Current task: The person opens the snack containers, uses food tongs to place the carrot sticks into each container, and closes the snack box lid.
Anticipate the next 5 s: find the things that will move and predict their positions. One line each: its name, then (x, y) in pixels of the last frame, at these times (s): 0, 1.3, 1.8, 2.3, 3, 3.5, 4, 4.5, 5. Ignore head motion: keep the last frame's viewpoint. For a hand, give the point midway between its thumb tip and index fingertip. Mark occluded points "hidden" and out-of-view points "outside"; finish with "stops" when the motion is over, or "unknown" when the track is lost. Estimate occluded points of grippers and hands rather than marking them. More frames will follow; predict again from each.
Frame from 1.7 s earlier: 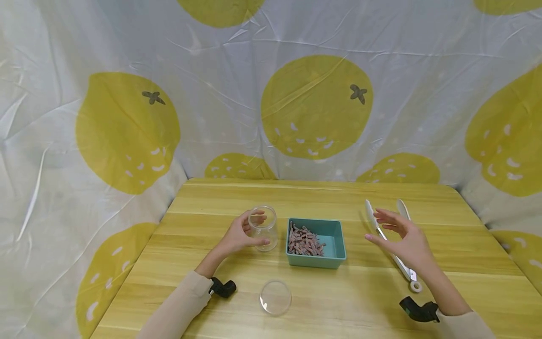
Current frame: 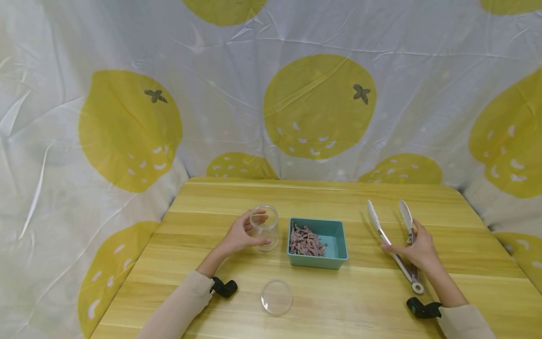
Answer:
metal food tongs with white tips: (400, 245) (396, 240) (393, 231) (381, 226) (353, 231) (352, 233) (347, 233) (342, 236) (335, 237)
right hand: (396, 233) (392, 241) (388, 226) (377, 221) (355, 230) (351, 232) (348, 233) (343, 236) (335, 239)

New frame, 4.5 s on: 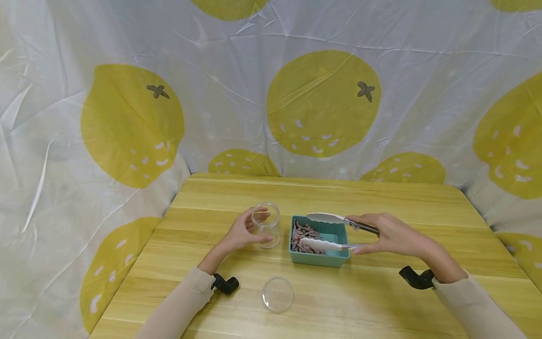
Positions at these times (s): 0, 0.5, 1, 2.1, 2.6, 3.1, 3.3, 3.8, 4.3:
metal food tongs with white tips: (348, 235) (341, 237) (336, 238) (334, 239) (335, 239) (339, 236) (340, 234) (343, 229) (339, 231)
right hand: (345, 235) (337, 237) (333, 237) (332, 240) (333, 240) (337, 238) (339, 237) stops

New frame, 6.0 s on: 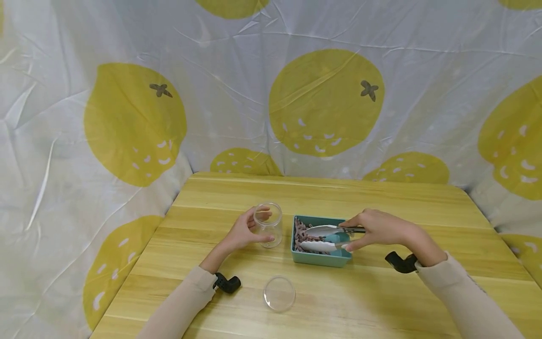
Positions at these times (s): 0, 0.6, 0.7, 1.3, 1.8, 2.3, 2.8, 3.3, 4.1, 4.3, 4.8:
metal food tongs with white tips: (340, 238) (338, 236) (338, 236) (342, 232) (345, 228) (344, 224) (344, 220) (343, 212) (318, 197) (310, 198) (301, 199)
small bunch of pinkish-brown carrot sticks: hidden hidden hidden hidden (305, 227) (304, 220) (302, 217) (299, 210) (275, 199) (270, 200) (262, 203)
right hand: (338, 239) (336, 238) (337, 238) (341, 234) (343, 229) (343, 225) (343, 222) (343, 214) (317, 199) (309, 199) (298, 201)

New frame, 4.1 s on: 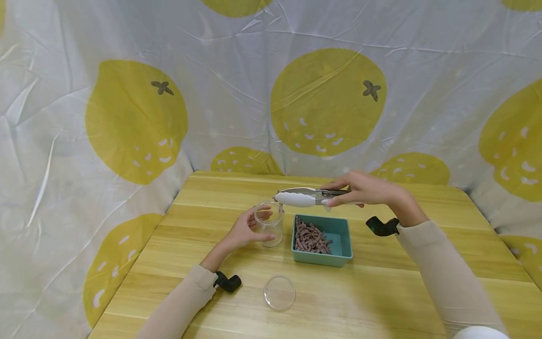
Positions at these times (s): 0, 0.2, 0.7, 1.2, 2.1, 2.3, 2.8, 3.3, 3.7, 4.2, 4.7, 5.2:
metal food tongs with white tips: (319, 197) (312, 197) (303, 198) (297, 199) (286, 203) (285, 203) (286, 202) (302, 195) (328, 202) (349, 216) (347, 224) (340, 227)
small bunch of pinkish-brown carrot sticks: (276, 198) (271, 199) (263, 202) (261, 206) hidden hidden (270, 242) stops
right hand: (319, 198) (311, 198) (300, 200) (295, 202) (286, 209) (284, 209) (284, 205) (300, 196) (326, 202) (347, 217) (346, 224) (338, 227)

